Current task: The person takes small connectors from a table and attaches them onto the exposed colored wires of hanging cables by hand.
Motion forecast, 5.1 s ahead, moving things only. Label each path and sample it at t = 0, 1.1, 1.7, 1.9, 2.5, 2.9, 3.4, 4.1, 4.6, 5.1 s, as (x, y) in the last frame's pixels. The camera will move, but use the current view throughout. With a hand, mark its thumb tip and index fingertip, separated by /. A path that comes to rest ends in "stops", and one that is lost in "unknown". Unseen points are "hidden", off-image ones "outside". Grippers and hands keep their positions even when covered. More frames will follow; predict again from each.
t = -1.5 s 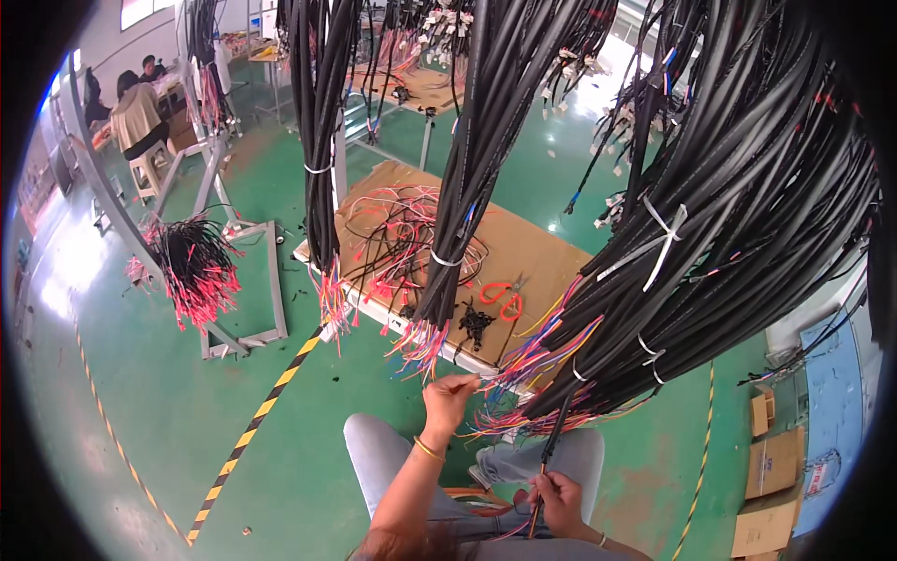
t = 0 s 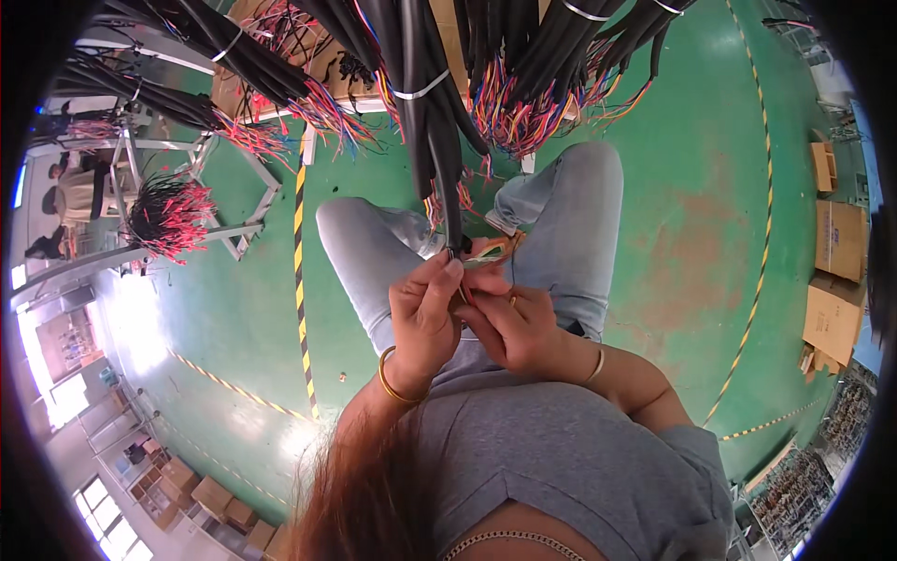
black sleeved cable with colored wires: (451, 217) (464, 218) (457, 195) (455, 198) (446, 232) (461, 236) (468, 238) (444, 195) (458, 246) (472, 281)
strip of black tape: hidden (471, 260) (468, 267) (463, 271) (438, 279) (461, 276) (476, 286) hidden hidden hidden
left hand: (457, 268)/(485, 246) (455, 248)/(487, 243) (462, 201)/(485, 204) (467, 206)/(481, 208) (435, 188)/(470, 206) (455, 199)/(490, 205) (454, 196)/(489, 200) (471, 278)/(485, 269) (456, 342)/(453, 359) (399, 344)/(376, 391)
right hand: (473, 315)/(480, 296) (489, 311)/(492, 302) (478, 281)/(493, 270) (466, 305)/(489, 308) (495, 295)/(486, 299) (477, 287)/(494, 293) (488, 284)/(489, 295) (495, 295)/(504, 295) (496, 318)/(515, 340) (570, 343)/(599, 367)

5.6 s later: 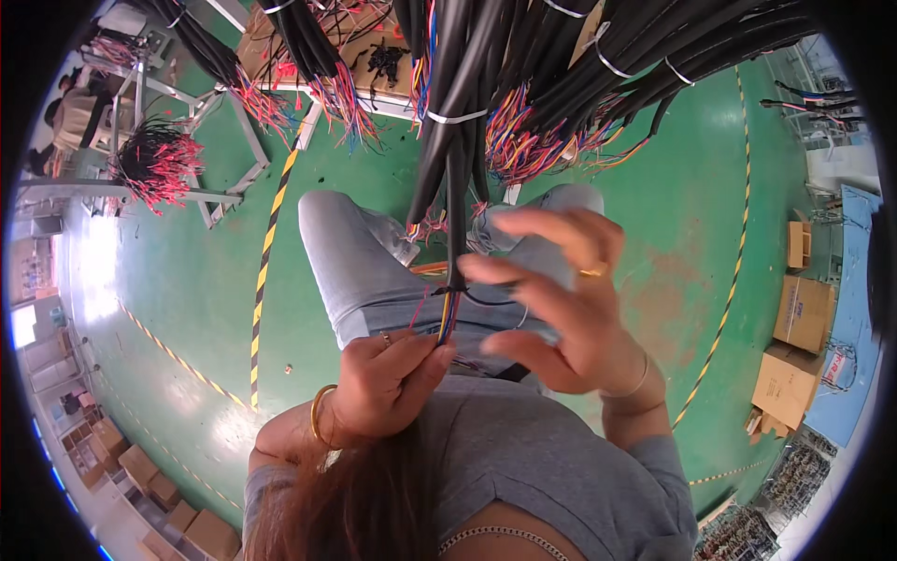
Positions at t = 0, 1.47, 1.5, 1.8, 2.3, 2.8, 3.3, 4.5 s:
black sleeved cable with colored wires: (457, 231) (449, 215) (449, 213) (459, 214) (494, 195) (472, 195) (478, 210) (461, 167)
strip of black tape: (448, 290) (470, 253) (470, 252) (477, 263) (514, 241) (494, 243) (487, 270) hidden
left hand: (452, 353)/(443, 354) (455, 332)/(449, 329) (456, 332)/(450, 329) (460, 285)/(468, 284) (436, 311)/(464, 339) (440, 323)/(469, 342) (453, 300)/(451, 343) (468, 302)/(457, 304)
right hand: (498, 328)/(503, 282) (462, 275)/(489, 279) (463, 275)/(490, 280) (471, 266)/(502, 275) (538, 223)/(556, 250) (493, 258)/(519, 265) (496, 277)/(530, 308) (434, 265)/(445, 256)

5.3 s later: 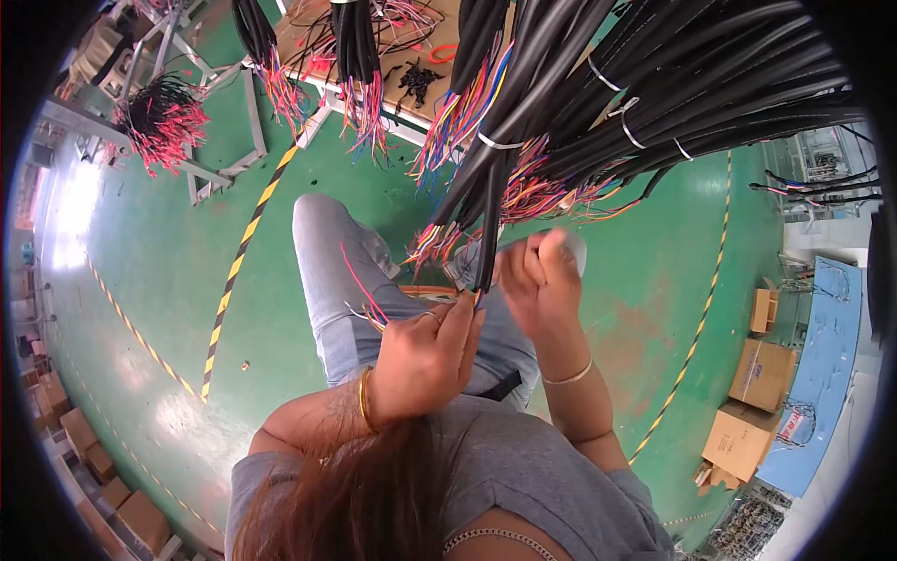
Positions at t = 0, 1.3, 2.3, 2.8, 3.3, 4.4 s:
black sleeved cable with colored wires: (489, 238) (476, 234) (470, 230) (463, 232) (491, 221) (494, 273)
left hand: (481, 321)/(476, 303) (463, 308)/(466, 295) (455, 305)/(456, 296) (451, 304)/(452, 293) (467, 316)/(471, 291) (460, 318)/(432, 345)
right hand: (570, 229)/(555, 280) (533, 281)/(516, 320) (542, 284)/(520, 321) (526, 274)/(521, 268) (479, 288)/(463, 283) (546, 346)/(552, 391)

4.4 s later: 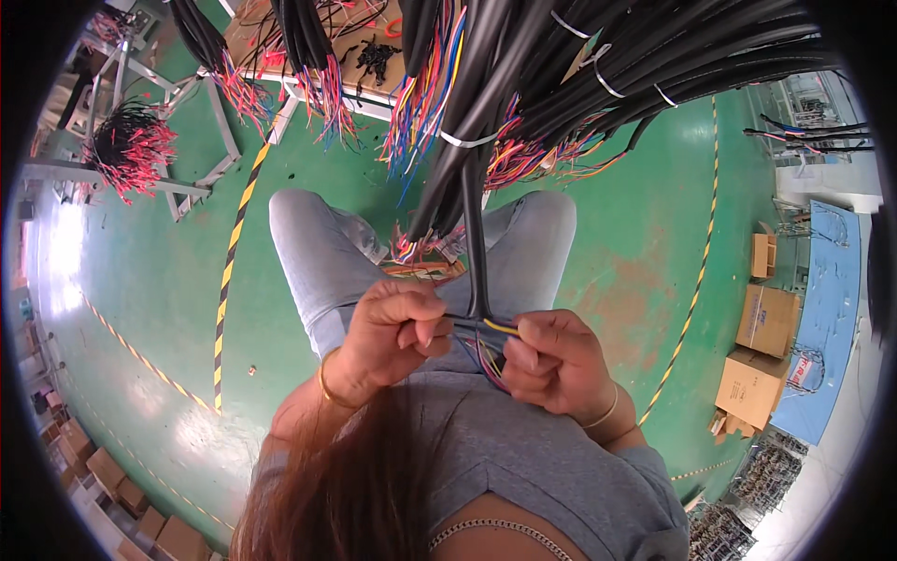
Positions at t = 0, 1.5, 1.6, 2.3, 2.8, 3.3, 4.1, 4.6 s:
black sleeved cable with colored wires: (475, 252) (473, 244) (471, 245) (489, 244) (496, 225) (516, 214) hidden hidden
bundle of black cables with white tie: (468, 140) (468, 140) (468, 140) (468, 140) (468, 140) (468, 140) (470, 60) (466, 62)
left hand: (446, 302)/(421, 334) (472, 320)/(469, 315) (470, 320)/(468, 314) (451, 289)/(454, 280) (379, 165)/(378, 152) (371, 77)/(366, 74) (109, 68)/outside unknown
right hand: (538, 324)/(549, 368) (521, 307)/(509, 322) (523, 300)/(510, 324) (513, 315)/(502, 358) (536, 294)/(527, 331) (546, 277)/(534, 307) (442, 173)/(441, 170) (421, 167)/(424, 166)

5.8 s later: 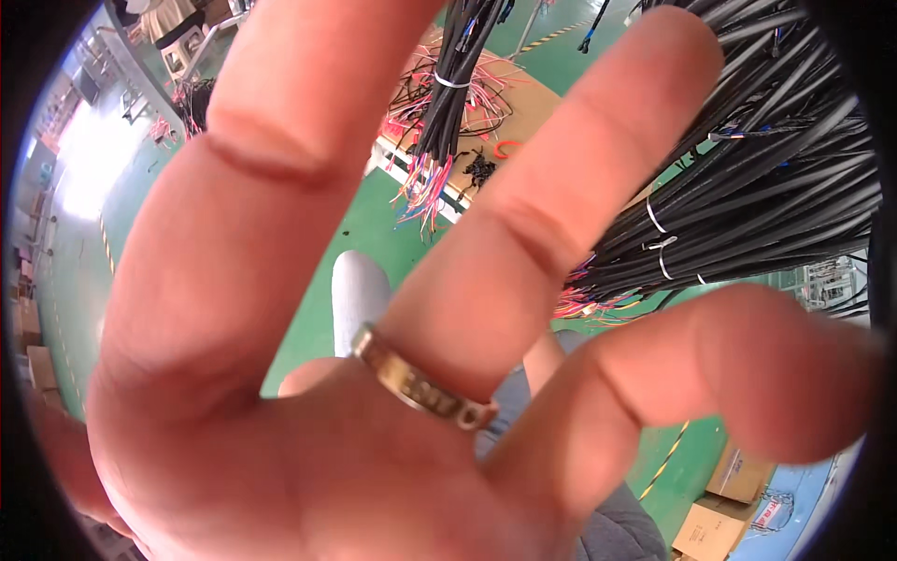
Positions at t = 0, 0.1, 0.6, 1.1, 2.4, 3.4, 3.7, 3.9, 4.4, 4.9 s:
bundle of black cables with white tie: hidden hidden (593, 343) (609, 298) (612, 287) (635, 306) (630, 304) (622, 305) (626, 298) (614, 298)
left hand: (355, 118)/(378, 46) (369, 116)/(387, 45) (490, 147)/(500, 80) (574, 395)/(558, 307) (465, 317)/(478, 274) (559, 392)/(568, 369) (566, 392)/(556, 374) (564, 395)/(551, 380) (569, 381)/(554, 368) (565, 386)/(552, 374)
right hand: (525, 245)/(528, 247) (533, 267)/(536, 266) (570, 363)/(571, 365) (555, 388)/(552, 394) (538, 427)/(528, 414) (570, 440)/(560, 434) (571, 423)/(573, 414) (559, 426)/(567, 422) (563, 416)/(566, 411) (549, 426)/(560, 430)

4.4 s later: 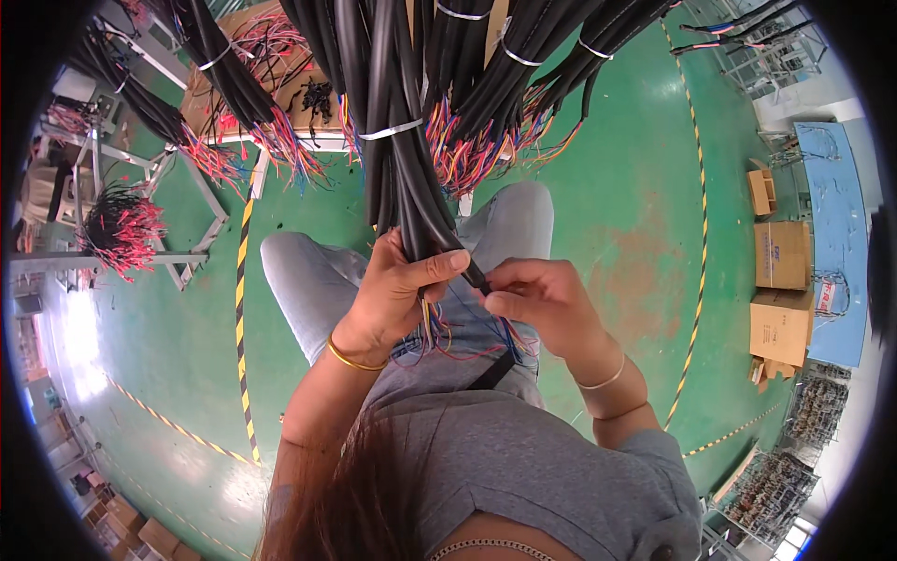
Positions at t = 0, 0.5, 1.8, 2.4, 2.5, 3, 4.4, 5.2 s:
bundle of black cables with white tie: (391, 130) (401, 137) (411, 145) (389, 114) (398, 116) (399, 134) (370, 142) (393, 114)
left hand: (476, 256)/(454, 250) (483, 262)/(461, 255) (474, 294)/(469, 286) (472, 217)/(455, 234) (474, 227)/(466, 244) (463, 259)/(444, 268) (447, 251)/(434, 253) (435, 233)/(433, 231)
right hand: (501, 297)/(503, 290) (495, 315)/(508, 315) (497, 310)/(505, 299) (477, 310)/(488, 271) (512, 254)/(499, 231) (488, 295)/(485, 294) (476, 280)/(478, 272) (509, 246)/(501, 239)

